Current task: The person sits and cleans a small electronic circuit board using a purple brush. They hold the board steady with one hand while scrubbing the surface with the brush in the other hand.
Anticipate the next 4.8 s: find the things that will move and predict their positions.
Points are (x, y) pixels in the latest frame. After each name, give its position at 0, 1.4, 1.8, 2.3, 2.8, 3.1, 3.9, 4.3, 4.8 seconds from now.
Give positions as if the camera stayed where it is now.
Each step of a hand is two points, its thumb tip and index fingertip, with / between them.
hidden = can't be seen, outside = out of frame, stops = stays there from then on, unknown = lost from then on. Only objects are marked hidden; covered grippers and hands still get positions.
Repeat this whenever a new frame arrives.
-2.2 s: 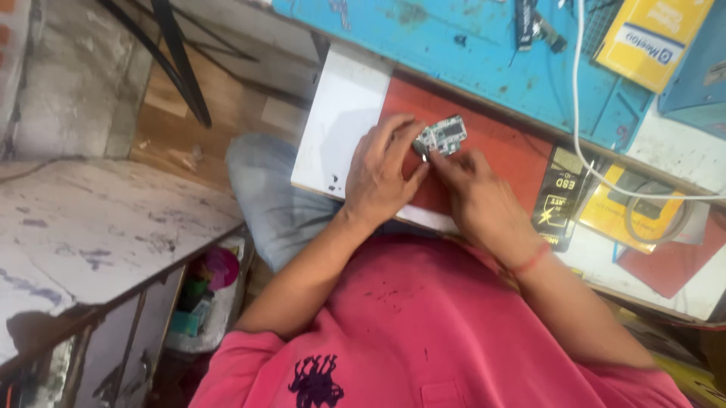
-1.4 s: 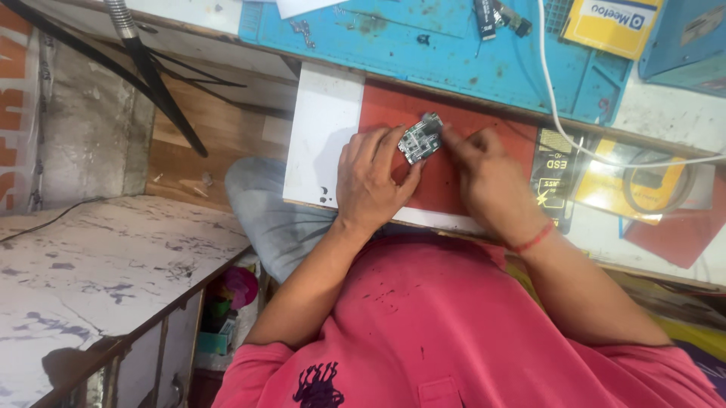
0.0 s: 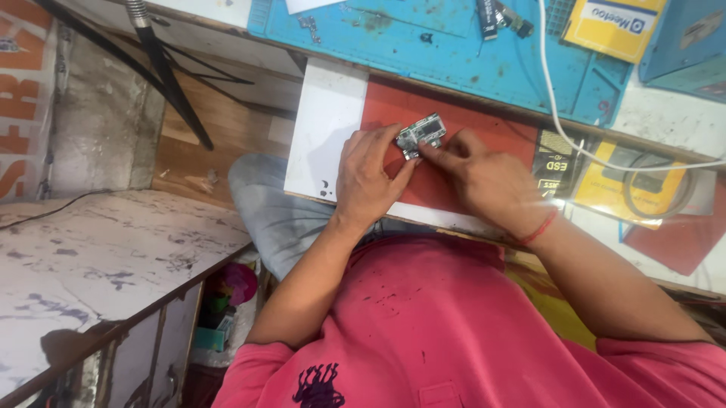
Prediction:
purple brush: (419, 146) (443, 129) (439, 139) (435, 135) (442, 125) (443, 144) (445, 131) (422, 152) (423, 143)
right hand: (461, 166)/(421, 140) (470, 166)/(449, 127) (456, 165)/(440, 131) (460, 166)/(435, 136) (461, 158)/(446, 125) (464, 167)/(447, 129) (471, 167)/(447, 133) (453, 179)/(427, 150) (455, 174)/(429, 142)

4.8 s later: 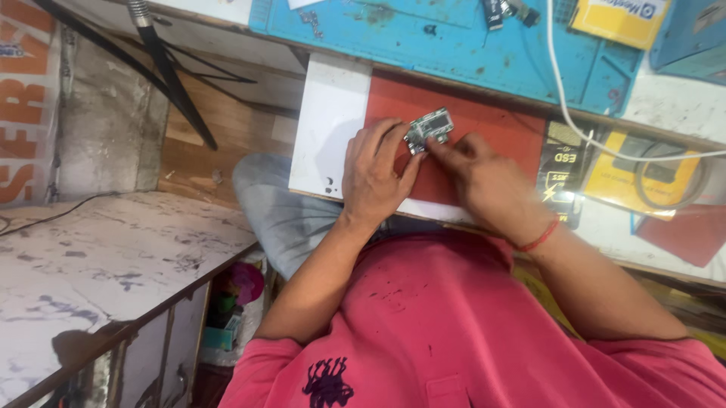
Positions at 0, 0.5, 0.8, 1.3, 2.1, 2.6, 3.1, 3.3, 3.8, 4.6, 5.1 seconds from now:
purple brush: (427, 139) (433, 133) (446, 115) (437, 128) (451, 128) (428, 124) (418, 144) (421, 141) (430, 140) (441, 141) (447, 130)
right hand: (459, 170)/(432, 138) (458, 160)/(434, 135) (471, 149)/(451, 118) (464, 163)/(441, 129) (470, 160)/(454, 125) (459, 152)/(435, 125) (450, 167)/(420, 141) (455, 166)/(425, 137) (460, 164)/(429, 138) (473, 181)/(447, 141) (473, 176)/(449, 138)

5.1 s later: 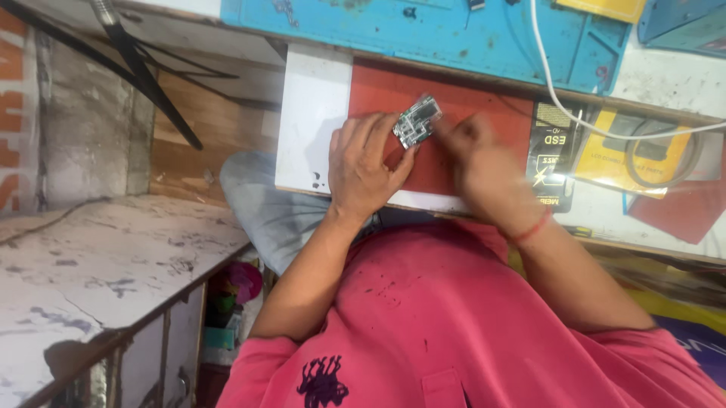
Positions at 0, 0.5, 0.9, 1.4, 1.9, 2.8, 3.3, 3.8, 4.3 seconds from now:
purple brush: (434, 118) (418, 133) (436, 114) (446, 115) (429, 118) (422, 120) (414, 128) (430, 135) (437, 132)
left hand: (411, 150)/(397, 117) (410, 149)/(395, 115) (411, 148)/(395, 114) (409, 149)/(395, 115) (405, 148)/(396, 114) (403, 148)/(389, 100) (401, 152)/(389, 103) (411, 158)/(406, 110) (414, 154)/(403, 109)
right hand: (463, 164)/(437, 126) (450, 165)/(424, 135) (464, 151)/(444, 121) (464, 143)/(448, 114) (456, 153)/(435, 122) (457, 152)/(430, 124) (439, 160)/(413, 124) (453, 164)/(432, 134) (456, 159)/(435, 125)

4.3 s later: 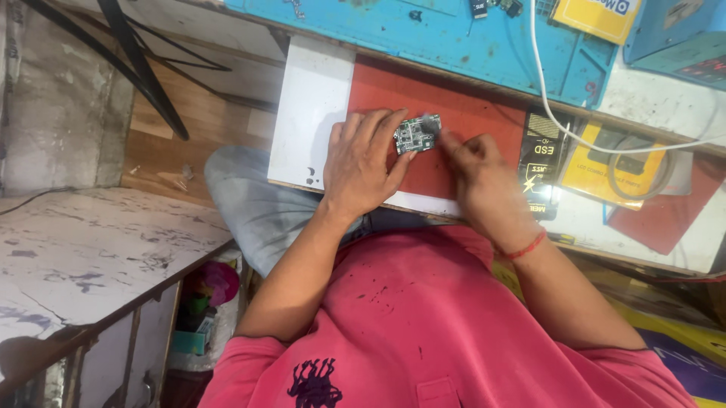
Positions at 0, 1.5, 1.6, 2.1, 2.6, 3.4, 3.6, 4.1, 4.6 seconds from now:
small green circuit board: (417, 134) (415, 122) (407, 123) (405, 122) (401, 123) (398, 122) (398, 124) (402, 123) (407, 124)
purple brush: (438, 134) (388, 145) (385, 151) (377, 126) (378, 133) (377, 127) (366, 130) stops
left hand: (413, 154)/(405, 109) (370, 184)/(377, 152) (361, 191)/(375, 149) (353, 171)/(366, 130) (358, 167)/(367, 133) (358, 171)/(367, 141) (355, 159)/(361, 141) stops
right hand: (454, 162)/(437, 127) (434, 141)/(437, 101) (424, 143)/(426, 105) (417, 143)/(423, 112) (417, 147)/(419, 112) (422, 145)/(424, 121) (420, 141)/(420, 114) (412, 145)/(418, 107) (416, 145)/(418, 108)

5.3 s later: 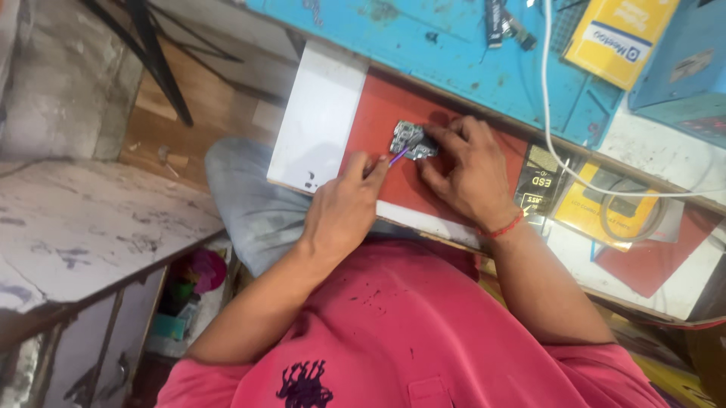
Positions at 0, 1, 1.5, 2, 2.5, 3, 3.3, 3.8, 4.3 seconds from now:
purple brush: (397, 156) (381, 139) (390, 161) (396, 160) (401, 157) (403, 151) (403, 159) (411, 153) (405, 172)
left hand: (369, 174)/(385, 146) (363, 166)/(365, 150) (364, 181)/(384, 159) (369, 183)/(387, 160) (383, 182)/(399, 154) (379, 182)/(395, 154) (372, 191)/(390, 160) (381, 186)/(400, 156) (371, 194)/(392, 165)
right hand: (426, 159)/(431, 123) (430, 166)/(432, 132) (430, 165)/(424, 134) (446, 165)/(442, 134) (438, 158)/(437, 130) (439, 160)/(436, 131) (439, 157)/(435, 130) (439, 158)/(438, 129) (436, 158)/(432, 127)

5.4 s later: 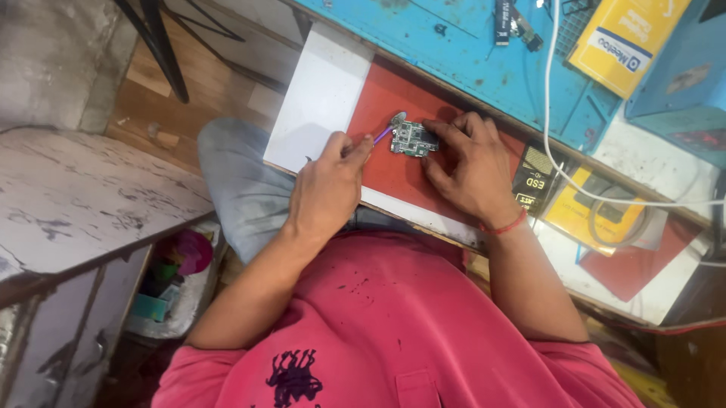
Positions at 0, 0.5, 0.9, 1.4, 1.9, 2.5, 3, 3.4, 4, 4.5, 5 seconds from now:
purple brush: (382, 135) (388, 149) (398, 159) (400, 159) (392, 156) (390, 144) (386, 142) (388, 147) (386, 147) (388, 145) (387, 139)
left hand: (364, 164)/(375, 143) (368, 171)/(381, 149) (370, 176)/(390, 153) (368, 180)/(388, 156) (357, 178)/(381, 151) (362, 172)/(379, 147) (361, 172)/(377, 146) (362, 173)/(378, 151) (356, 175)/(373, 148) (361, 172)/(376, 144) (358, 178)/(379, 148)

